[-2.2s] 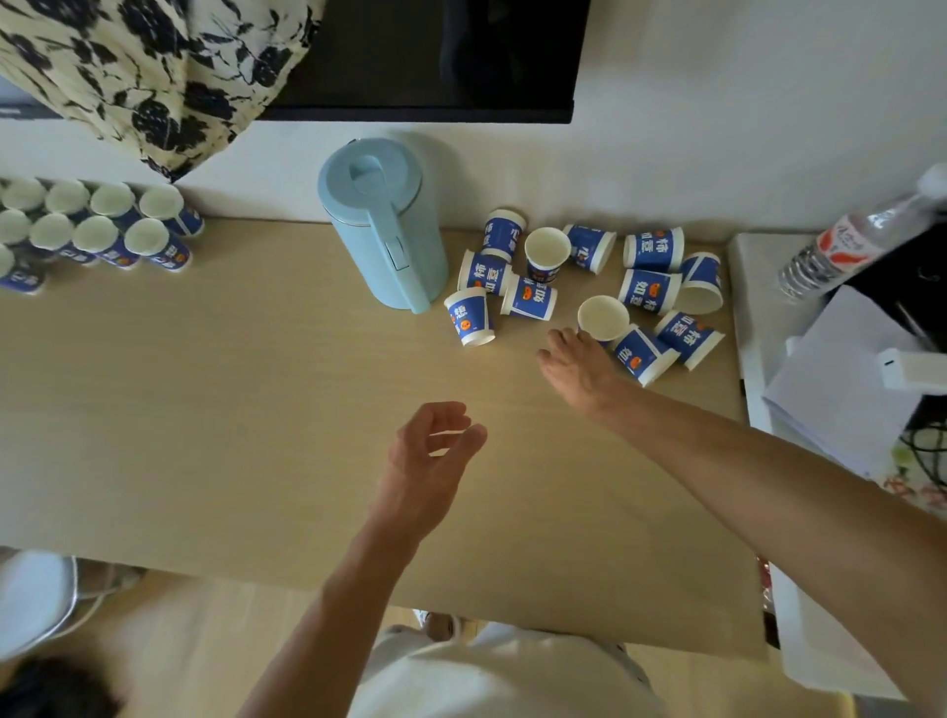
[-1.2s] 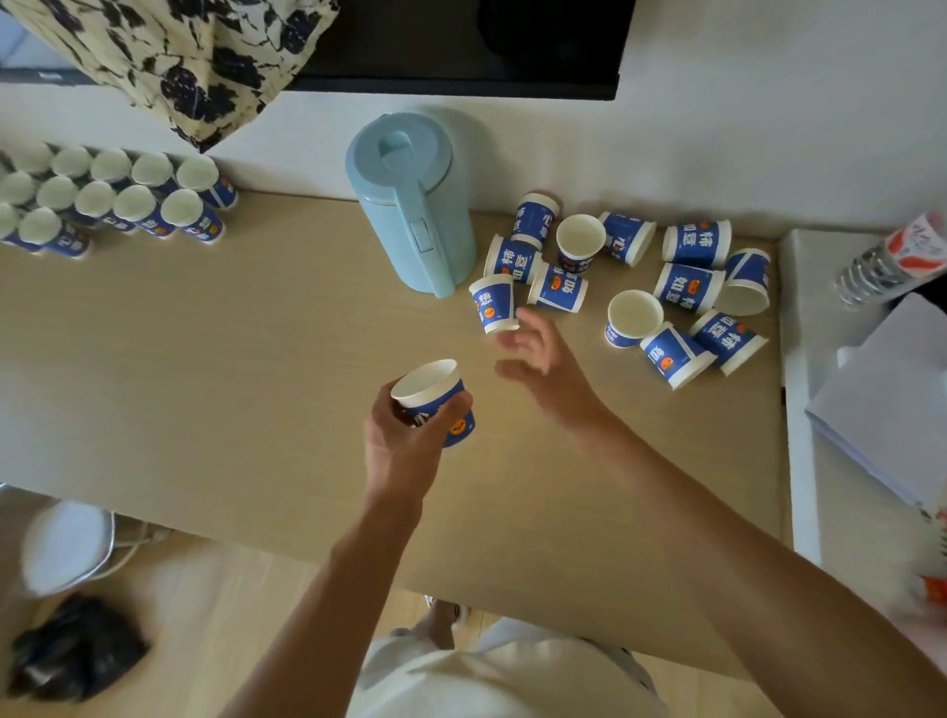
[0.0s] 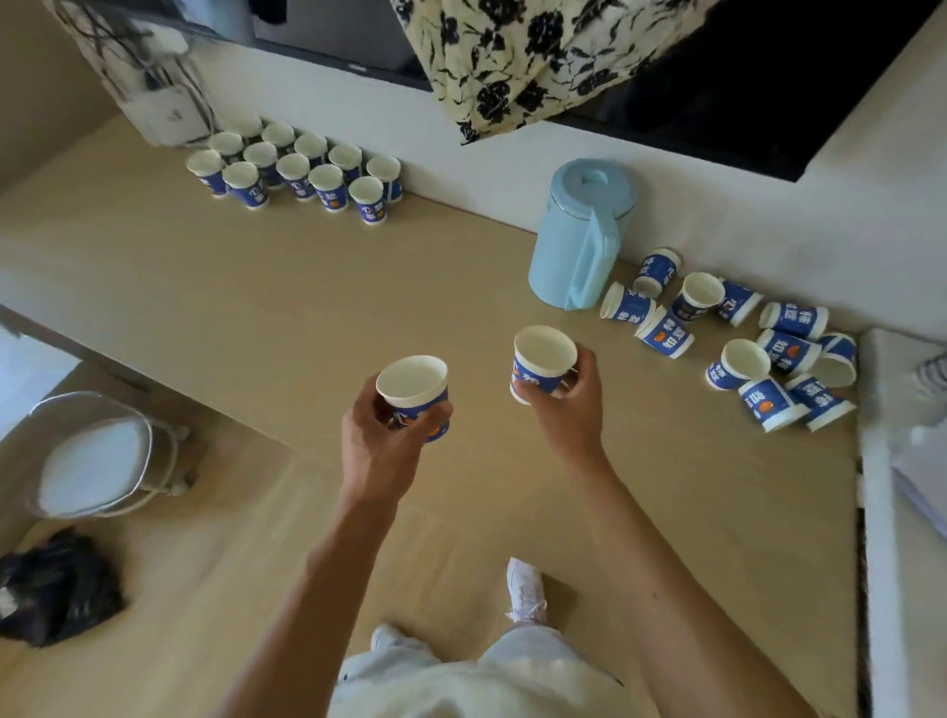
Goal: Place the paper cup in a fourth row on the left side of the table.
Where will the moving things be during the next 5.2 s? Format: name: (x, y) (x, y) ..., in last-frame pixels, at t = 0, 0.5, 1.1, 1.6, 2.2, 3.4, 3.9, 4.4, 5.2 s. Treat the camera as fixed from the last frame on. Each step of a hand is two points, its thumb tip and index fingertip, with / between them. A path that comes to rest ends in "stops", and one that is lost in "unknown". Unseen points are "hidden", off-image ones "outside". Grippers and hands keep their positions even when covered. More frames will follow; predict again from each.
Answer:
blue and white paper cup: (416, 395) (167, 451) (78, 315) (116, 232) (172, 212) (180, 224) (235, 222) (299, 211) (310, 207)
blue and white paper cup: (542, 363) (341, 387) (246, 293) (237, 241) (254, 214) (279, 196) stops
left hand: (452, 412)/(425, 378) (216, 466)/(179, 426) (121, 335)/(95, 302) (143, 253)/(132, 227) (189, 232)/(185, 204) (192, 246)/(197, 218) (237, 238)/(240, 211) (224, 240)/(239, 218) (212, 240)/(226, 223)
right hand: (517, 383)/(550, 348) (315, 414)/(354, 366) (226, 312)/(261, 280) (225, 259)/(254, 233) (243, 227)/(272, 208) (273, 219)/(298, 197) (238, 250)/(258, 218) (290, 227)/(311, 208) (304, 229)/(331, 208)

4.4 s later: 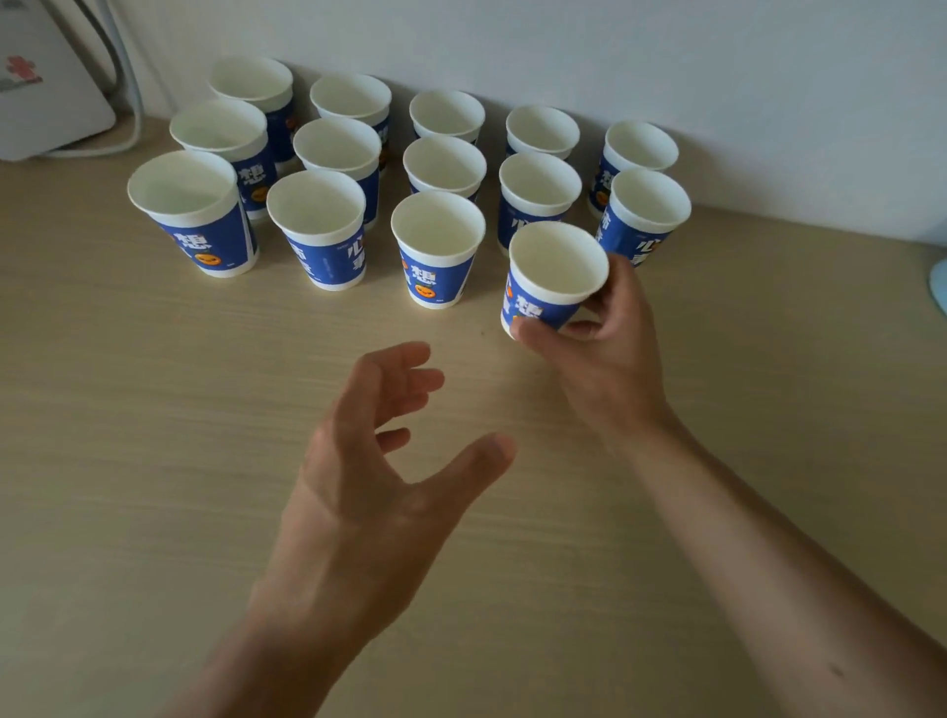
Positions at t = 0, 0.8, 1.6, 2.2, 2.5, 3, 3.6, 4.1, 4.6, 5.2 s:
blue and white paper cup: (550, 281) (536, 262) stops
left hand: (514, 461)/(447, 346) (442, 467)/(393, 368) unknown
right hand: (514, 325)/(559, 265) (521, 320)/(580, 256) unknown

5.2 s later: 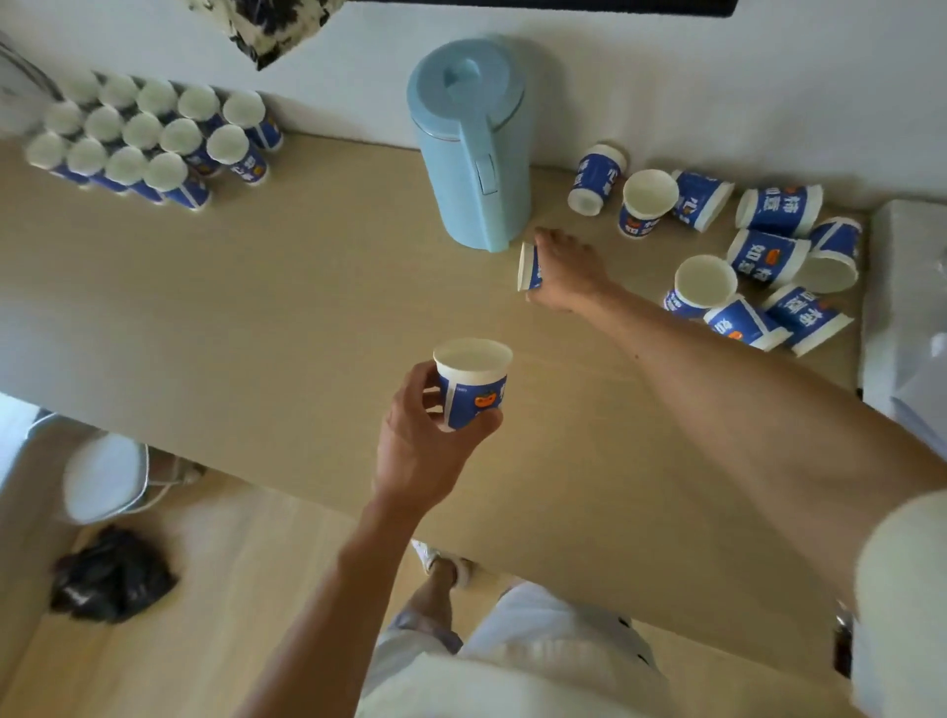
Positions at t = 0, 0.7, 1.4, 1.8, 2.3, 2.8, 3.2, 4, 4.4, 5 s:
blue and white paper cup: (472, 382) (131, 445) outside outside (41, 240) (92, 236) (85, 235) (53, 234) (35, 212) (48, 191)
blue and white paper cup: (531, 266) (305, 375) (127, 366) (115, 268) (161, 207) (211, 191) (224, 190) stops
left hand: (493, 414)/(460, 382) (159, 477)/(104, 441) outside outside (53, 266)/(22, 221) (91, 262)/(86, 218) (85, 261)/(83, 219) (63, 258)/(51, 220) (53, 232)/(26, 202) (64, 211)/(39, 183)
right hand: (531, 297)/(541, 242) (276, 408)/(303, 351) (100, 394)/(120, 343) (84, 291)/(123, 249) (138, 222)/(170, 195) (202, 209)/(210, 176) (210, 209)/(227, 179) (183, 256)/(166, 222) (77, 232)/(85, 207) (68, 234)/(62, 210)

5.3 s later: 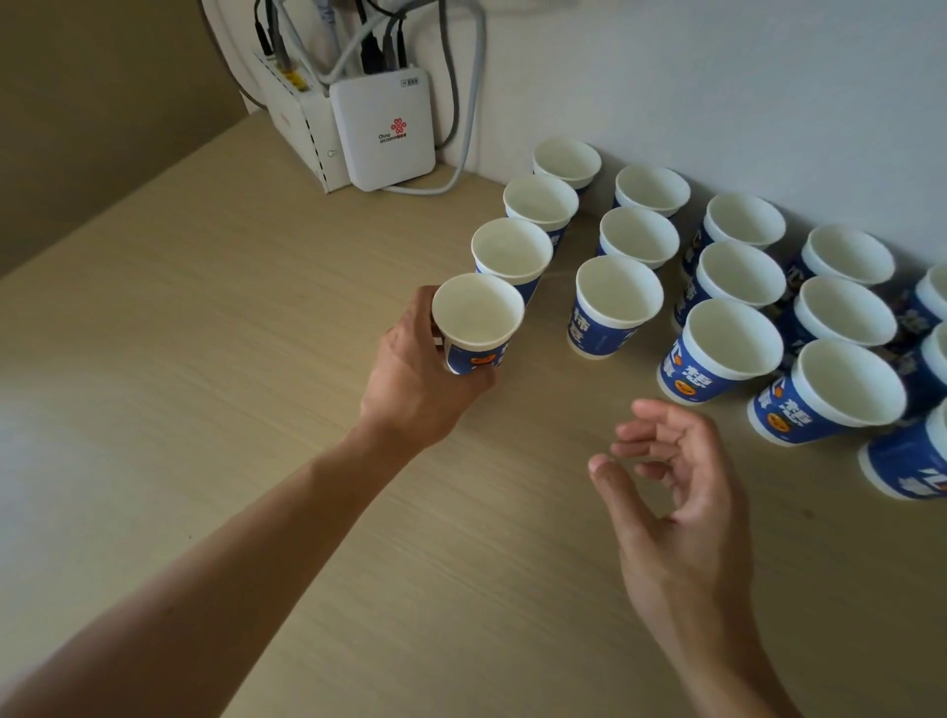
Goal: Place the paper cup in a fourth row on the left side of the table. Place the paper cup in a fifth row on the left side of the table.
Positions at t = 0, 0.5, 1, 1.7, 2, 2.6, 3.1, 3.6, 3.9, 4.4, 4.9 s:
left hand: (491, 366)/(460, 300) (490, 372)/(457, 299) (590, 653)/(499, 508) unknown
right hand: (589, 458)/(630, 412) (619, 504)/(661, 459) outside unknown

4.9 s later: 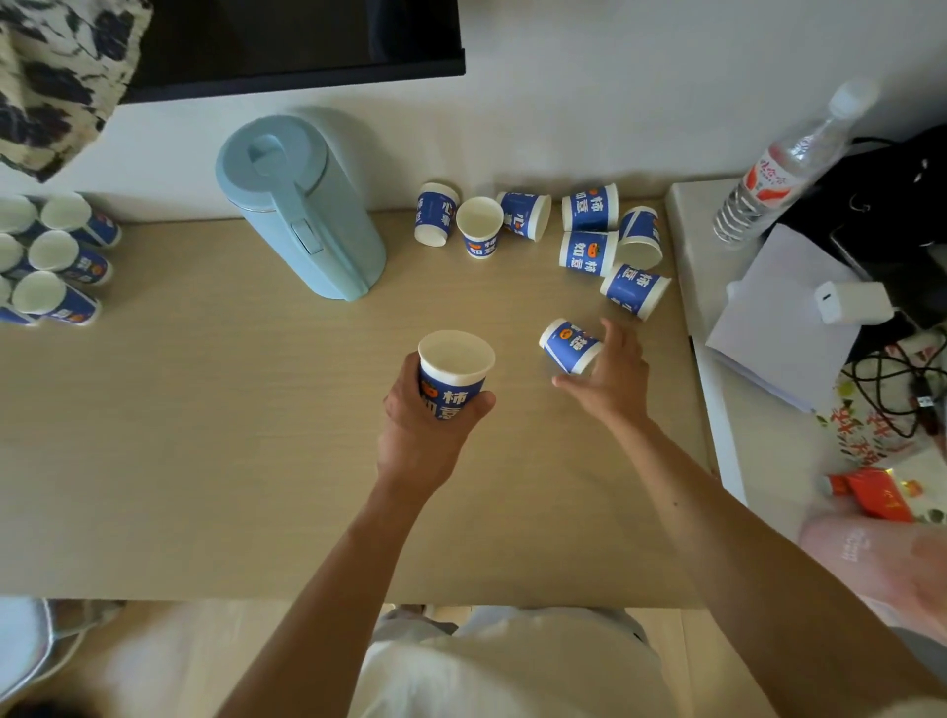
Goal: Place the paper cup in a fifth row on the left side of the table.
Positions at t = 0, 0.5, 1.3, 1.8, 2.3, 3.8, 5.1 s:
blue and white paper cup: (453, 373) (445, 385) (373, 393) (125, 507) outside outside outside
blue and white paper cup: (571, 346) (567, 356) (510, 357) (253, 438) outside outside outside
left hand: (491, 396)/(450, 358) (482, 407)/(441, 371) (417, 412)/(356, 375) (167, 526)/(89, 496) outside outside outside
right hand: (555, 380)/(604, 325) (548, 374)/(580, 332) (488, 383)/(517, 339) (230, 482)/(251, 414) outside outside outside

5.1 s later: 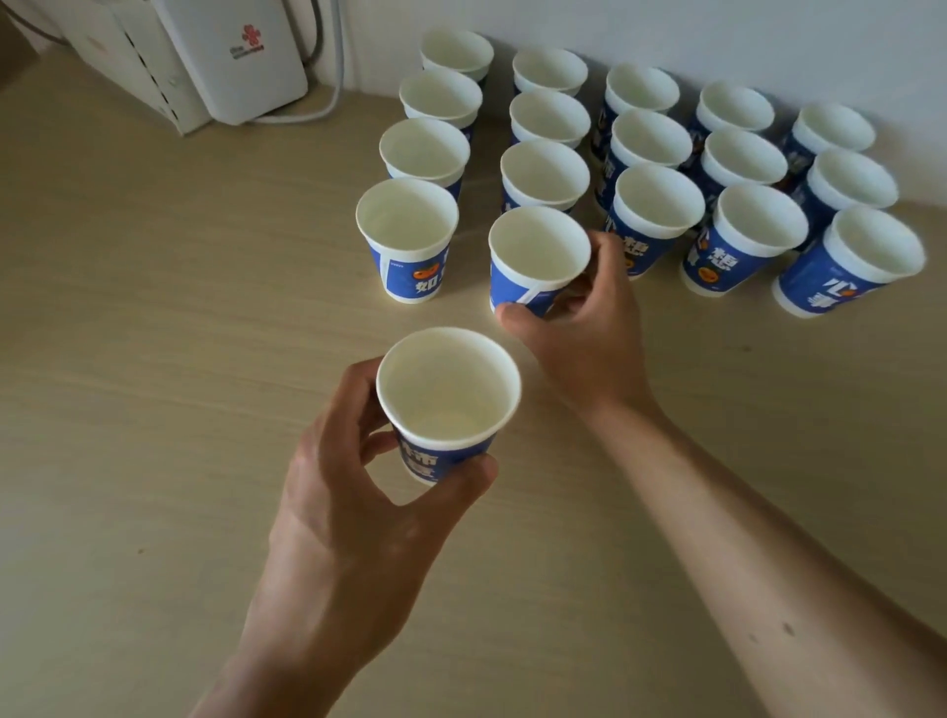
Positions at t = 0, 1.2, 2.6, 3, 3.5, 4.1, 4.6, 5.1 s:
blue and white paper cup: (447, 403) (674, 347) (657, 289) (657, 289) (657, 289) (657, 289) hidden hidden
left hand: (495, 481)/(445, 378) (658, 441)/(635, 317) (614, 460)/(572, 363) unknown
right hand: (501, 305)/(553, 250) (646, 398)/(661, 307) (699, 423)/(763, 370) outside unknown

